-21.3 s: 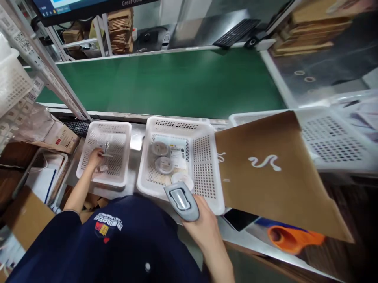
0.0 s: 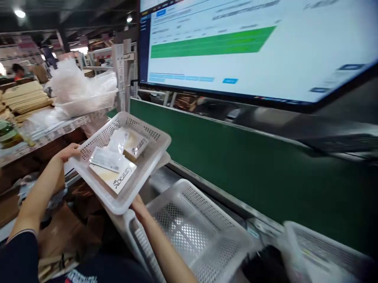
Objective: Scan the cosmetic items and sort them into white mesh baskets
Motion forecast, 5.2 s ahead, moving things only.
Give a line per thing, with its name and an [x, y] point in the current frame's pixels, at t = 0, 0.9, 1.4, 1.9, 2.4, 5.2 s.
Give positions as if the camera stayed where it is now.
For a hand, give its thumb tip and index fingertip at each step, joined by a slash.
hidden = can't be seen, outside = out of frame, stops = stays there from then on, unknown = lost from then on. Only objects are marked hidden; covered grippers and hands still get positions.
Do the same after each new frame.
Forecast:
white mesh basket: [121, 160] [116, 151] [129, 152] stops
cream beauty box: [112, 171] [112, 171] [112, 171] [112, 171] [132, 156] [131, 154]
small tan cosmetic box: [133, 144] [135, 154] [147, 135] [151, 137] [154, 135] [154, 135]
small wrapped cosmetic tube: hidden [113, 148] [116, 148] [119, 147] [122, 146] [202, 244]
left hand: [81, 155]/[84, 155] [94, 150]/[92, 151] [129, 144]/[131, 147] unknown

